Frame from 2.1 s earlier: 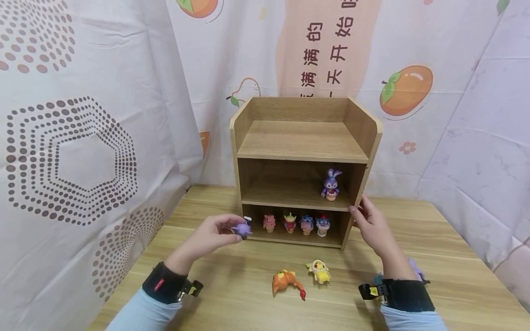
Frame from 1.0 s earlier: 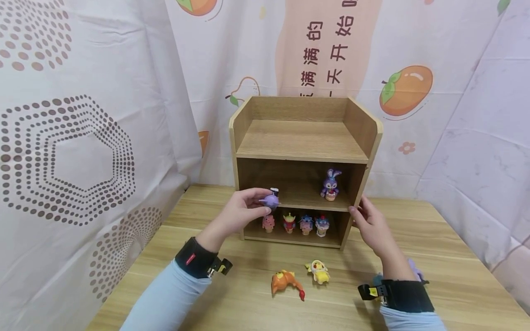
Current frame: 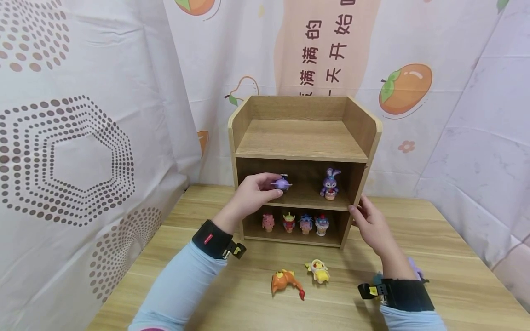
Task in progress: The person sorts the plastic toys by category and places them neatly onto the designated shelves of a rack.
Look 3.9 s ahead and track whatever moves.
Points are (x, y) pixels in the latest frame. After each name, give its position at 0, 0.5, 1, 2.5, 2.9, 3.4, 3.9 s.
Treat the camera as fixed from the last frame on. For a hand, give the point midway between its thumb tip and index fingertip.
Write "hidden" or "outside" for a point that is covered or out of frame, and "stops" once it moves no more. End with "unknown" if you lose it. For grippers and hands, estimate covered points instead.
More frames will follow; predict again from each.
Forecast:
small purple pointy-eared figurine: (282, 185) (289, 184) (296, 186) stops
left hand: (287, 186) (294, 185) (301, 188) stops

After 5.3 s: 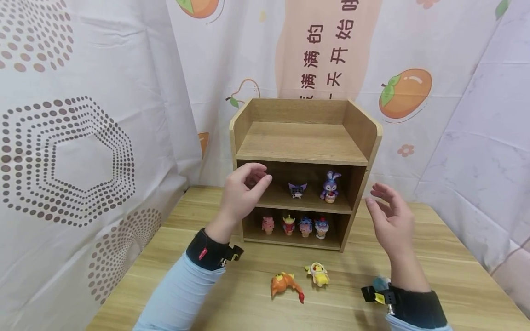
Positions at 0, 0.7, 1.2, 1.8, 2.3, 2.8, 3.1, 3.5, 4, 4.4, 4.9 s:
left hand: (273, 175) (241, 177) (241, 180) (245, 184) stops
right hand: (379, 193) (366, 202) (360, 206) (362, 207) (374, 207) (393, 212) (405, 217) (413, 225) (418, 239) (421, 254) (418, 272)

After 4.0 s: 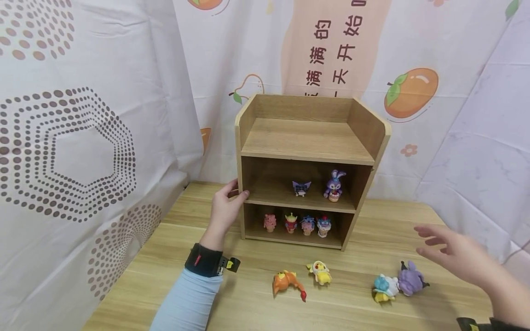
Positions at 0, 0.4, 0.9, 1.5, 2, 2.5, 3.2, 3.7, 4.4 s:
chubby purple bunny figurine: (411, 279) (411, 279) (411, 279) (410, 280) (406, 276) (404, 273) (403, 272) (401, 272) (397, 269)
right hand: (422, 240) (424, 255) (420, 273) (418, 280) (415, 282) (413, 278) (410, 279) (410, 277) (404, 273)

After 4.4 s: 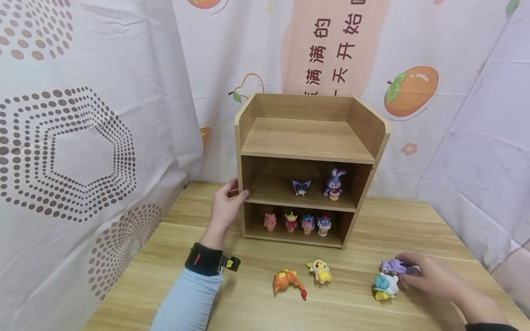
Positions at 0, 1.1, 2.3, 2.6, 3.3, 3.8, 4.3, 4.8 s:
chubby purple bunny figurine: (397, 268) (401, 257) (386, 237) (373, 229) (346, 217) (329, 206) (313, 195) (295, 191)
right hand: (404, 272) (406, 260) (393, 241) (379, 234) (353, 218) (336, 208) (319, 197) (301, 193)

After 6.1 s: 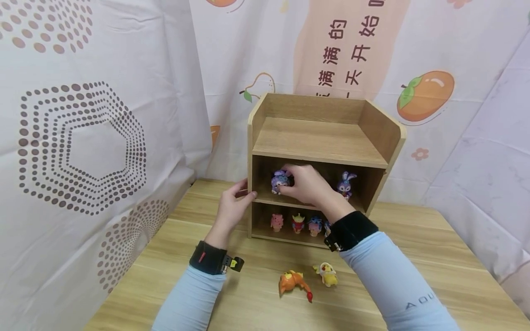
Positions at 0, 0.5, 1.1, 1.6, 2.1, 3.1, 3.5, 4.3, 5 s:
right hand: (284, 180) (280, 179) (279, 176) (281, 176) (279, 177) (282, 175) (293, 177) (317, 196) (353, 221)

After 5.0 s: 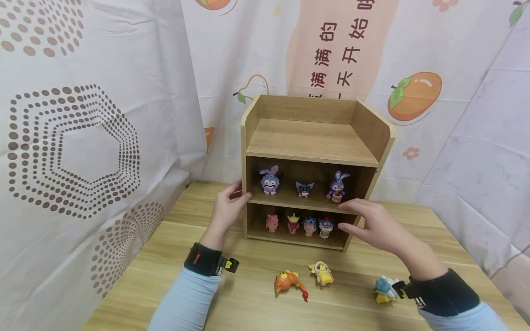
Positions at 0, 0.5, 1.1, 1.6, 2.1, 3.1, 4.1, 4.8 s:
right hand: (345, 219) (362, 231) (382, 248) (392, 263) (394, 274) (393, 290) (388, 294) (385, 289)

